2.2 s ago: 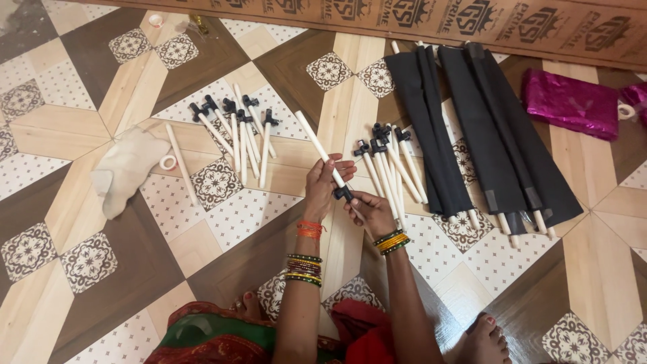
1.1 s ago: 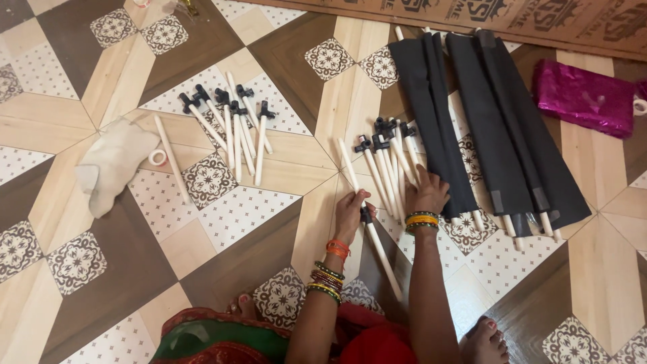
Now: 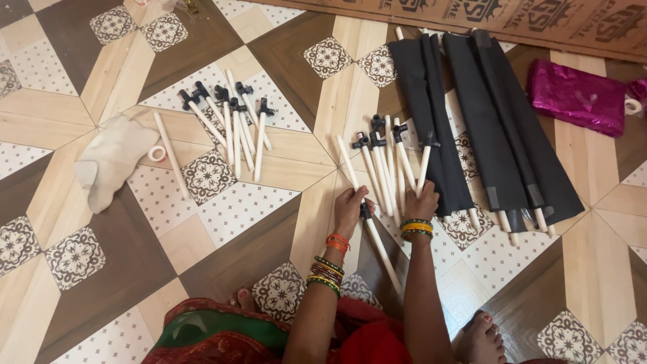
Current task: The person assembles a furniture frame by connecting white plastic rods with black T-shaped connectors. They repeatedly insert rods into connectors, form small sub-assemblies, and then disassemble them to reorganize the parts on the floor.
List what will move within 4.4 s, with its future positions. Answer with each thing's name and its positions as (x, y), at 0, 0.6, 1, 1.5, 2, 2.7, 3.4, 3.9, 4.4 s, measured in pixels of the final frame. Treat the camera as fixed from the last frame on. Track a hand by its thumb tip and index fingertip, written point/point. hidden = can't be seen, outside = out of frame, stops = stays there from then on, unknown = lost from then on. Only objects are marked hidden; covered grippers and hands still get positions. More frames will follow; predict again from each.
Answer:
white rod with black connector: (380, 249) (381, 248) (382, 247) (382, 247) (380, 245) (381, 243) (378, 242) (379, 235) (366, 248)
white rod with black connector: (425, 165) (429, 167) (445, 167) (429, 168) (371, 172) (412, 168) (396, 156) (385, 165) (381, 166)
white rod with black connector: (405, 162) (406, 161) (424, 156) (398, 166) (395, 165) (391, 164) (380, 159) (372, 163) (370, 167)
left hand: (365, 187)/(368, 194) (365, 187)/(369, 195) (366, 187)/(368, 195) (365, 188)/(369, 195) (365, 188)/(368, 197) (363, 188)/(367, 194) (363, 188)/(368, 196) (349, 188)/(363, 189) (353, 186)/(364, 188)
right hand: (409, 189)/(418, 185) (410, 190)/(416, 186) (422, 188)/(424, 183) (403, 190)/(408, 189) (376, 196)/(393, 200) (399, 190)/(402, 196) (389, 184)/(398, 185) (382, 189)/(392, 181) (384, 185)/(390, 178)

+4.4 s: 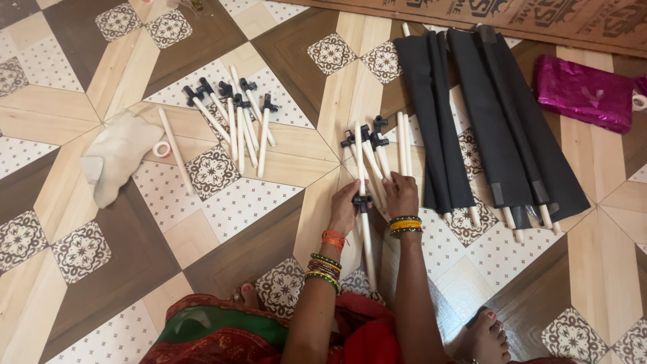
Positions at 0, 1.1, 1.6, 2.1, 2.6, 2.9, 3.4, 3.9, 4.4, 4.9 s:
white plastic rod: (360, 160) (424, 167) (453, 174) (452, 174) (461, 184) (463, 190) (460, 191) (424, 170) (406, 167) (408, 168)
white rod with black connector: (367, 243) (346, 177) (357, 154) (354, 159) (397, 217) (385, 229) (391, 243) (376, 244) (368, 245) (369, 244)
white rod with black connector: (372, 162) (379, 168) (379, 168) (379, 168) (379, 168) (379, 168) (379, 168) (376, 164) (356, 158) (368, 158)
white rod with black connector: (355, 154) (355, 154) (355, 154) (355, 154) (355, 154) (355, 154) (371, 162) (362, 158) (345, 154) (344, 153)
white rod with black connector: (387, 163) (387, 163) (387, 163) (387, 163) (387, 163) (387, 163) (387, 163) (387, 163) (354, 159) (356, 158)
left hand: (355, 181)/(366, 183) (351, 155)/(349, 156) (288, 169)/(293, 162) (356, 171)/(353, 158) (397, 214)/(395, 219) (370, 195)/(370, 203) (384, 187)/(361, 183) (386, 186)/(356, 177) (355, 184)/(345, 173) (359, 182)/(357, 182)
right hand: (385, 180)/(392, 173) (418, 169)/(413, 161) (450, 174)/(445, 164) (446, 174)/(442, 165) (458, 186)/(448, 187) (460, 189)/(450, 191) (459, 192)/(449, 193) (406, 186)/(416, 179) (391, 185)/(401, 176) (395, 183)/(402, 174)

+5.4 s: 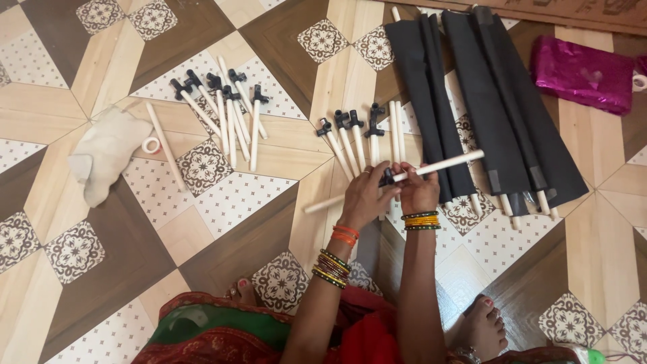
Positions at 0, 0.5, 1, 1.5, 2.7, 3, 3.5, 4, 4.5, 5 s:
white plastic rod: (440, 165) (447, 181) (432, 175) (414, 160) (406, 159) (406, 159) (373, 156) (374, 161) (381, 166) (356, 145)
white rod with black connector: (334, 200) (329, 219) (343, 201) (354, 187) (342, 157) (343, 158) (339, 153) (339, 153) hidden hidden
white plastic rod: hidden (380, 175) (380, 175) (380, 175) (380, 175) (380, 175) (373, 148) (368, 169) (381, 188) (354, 188)
black T-shaped connector: (377, 110) (377, 110) (377, 110) (377, 110) (377, 110) (377, 110) (371, 107) (367, 120) (371, 104) (331, 130)
left hand: (398, 187)/(387, 163) (396, 192)/(388, 200) (345, 162)/(355, 165) (347, 159)/(335, 148) (347, 175)/(340, 172) (353, 174)/(335, 160) (370, 176)/(344, 157) (362, 173)/(346, 159) (351, 134)/(364, 125) (326, 141)/(333, 128)
right hand: (411, 167)/(420, 163) (457, 173)/(431, 185) (419, 172)/(421, 168) (412, 183)/(420, 166) (407, 183)/(414, 179) (409, 188)/(418, 183) (376, 178)/(384, 182) (376, 186)/(386, 189) (386, 199)/(385, 196) (355, 178)/(348, 170)

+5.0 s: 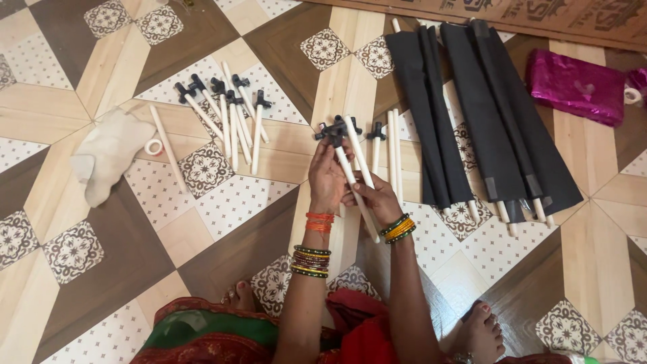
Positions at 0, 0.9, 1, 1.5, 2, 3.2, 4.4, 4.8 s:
white plastic rod: (359, 152) (349, 154) (347, 155) (338, 153) (322, 176) (333, 164) (346, 165) (346, 173)
white plastic rod: (357, 194) (343, 172) (339, 170) (328, 174) (335, 170) (380, 229) (369, 217) (369, 217)
black T-shaped connector: (335, 136) (325, 139) (322, 136) (312, 139) (312, 143) (320, 132) (312, 149) (315, 153)
left hand: (329, 147)/(336, 135) (320, 142)/(322, 130) (318, 139)/(319, 129) (301, 138)/(306, 128) (295, 146)/(314, 121) (312, 135)/(324, 123) (304, 132)/(318, 143) (320, 135)/(322, 152)
right hand: (357, 184)/(350, 176) (345, 183)/(344, 181) (343, 184)/(345, 180) (332, 185)/(328, 195) (342, 183)/(344, 170) (342, 180)/(346, 171) (364, 184)/(361, 179) (364, 185)/(363, 179)

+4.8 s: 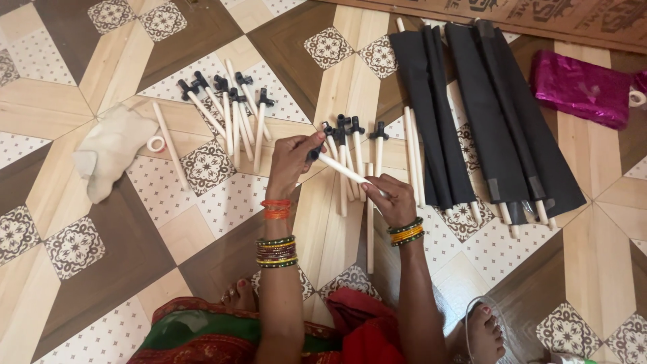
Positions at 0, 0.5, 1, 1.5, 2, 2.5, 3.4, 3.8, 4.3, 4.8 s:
white plastic rod: (346, 172) (336, 168) (355, 154) (392, 165) (386, 164) (389, 170) stops
white plastic rod: (370, 219) (370, 219) (370, 219) (370, 219) (373, 212) (372, 216) (365, 162) (417, 150) (397, 175) (397, 175)
black T-shaped connector: (315, 152) (318, 142) (349, 119) (390, 136) stops
left hand: (320, 134)/(323, 151) (328, 126)/(325, 145) (291, 135)/(311, 143) (378, 196)/(373, 194) (372, 201)/(371, 188) (375, 202)/(369, 197) (374, 177)/(372, 174) (379, 189)/(374, 183) (389, 208)/(380, 191) (390, 209)/(379, 195)
right hand: (365, 185)/(364, 178) (355, 185)/(346, 201) (364, 179)/(353, 177) (394, 186)/(397, 180) (382, 185)/(392, 175) (378, 191)/(386, 188) (379, 197)/(376, 196) (426, 186)/(431, 170) (434, 132)/(438, 110) unknown

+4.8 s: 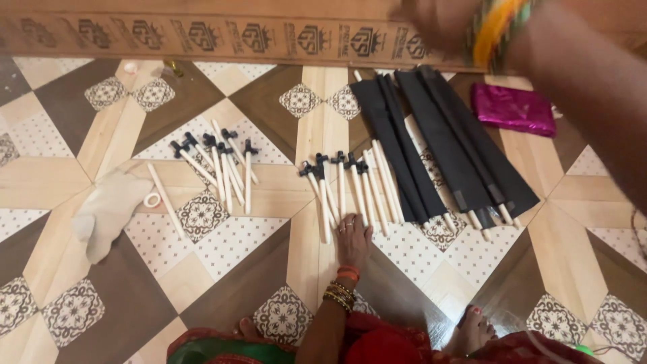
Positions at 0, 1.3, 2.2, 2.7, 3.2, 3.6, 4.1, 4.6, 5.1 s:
white plastic rod: (369, 198) (369, 198) (368, 197) (362, 198) (343, 198) (334, 199) (329, 198) (345, 198) (344, 197)
black T-shaped connector: (363, 168) (363, 168) (366, 168) (355, 170) (338, 180) (326, 180) (321, 178) (311, 181) (321, 190)
left hand: (372, 225)/(361, 215) (334, 221)/(327, 214) (339, 226)/(332, 219) (360, 196)/(343, 182) (337, 185)/(341, 179) (325, 183)/(329, 181) (317, 184)/(325, 179) (301, 185)/(311, 182) (324, 193)/(323, 187)

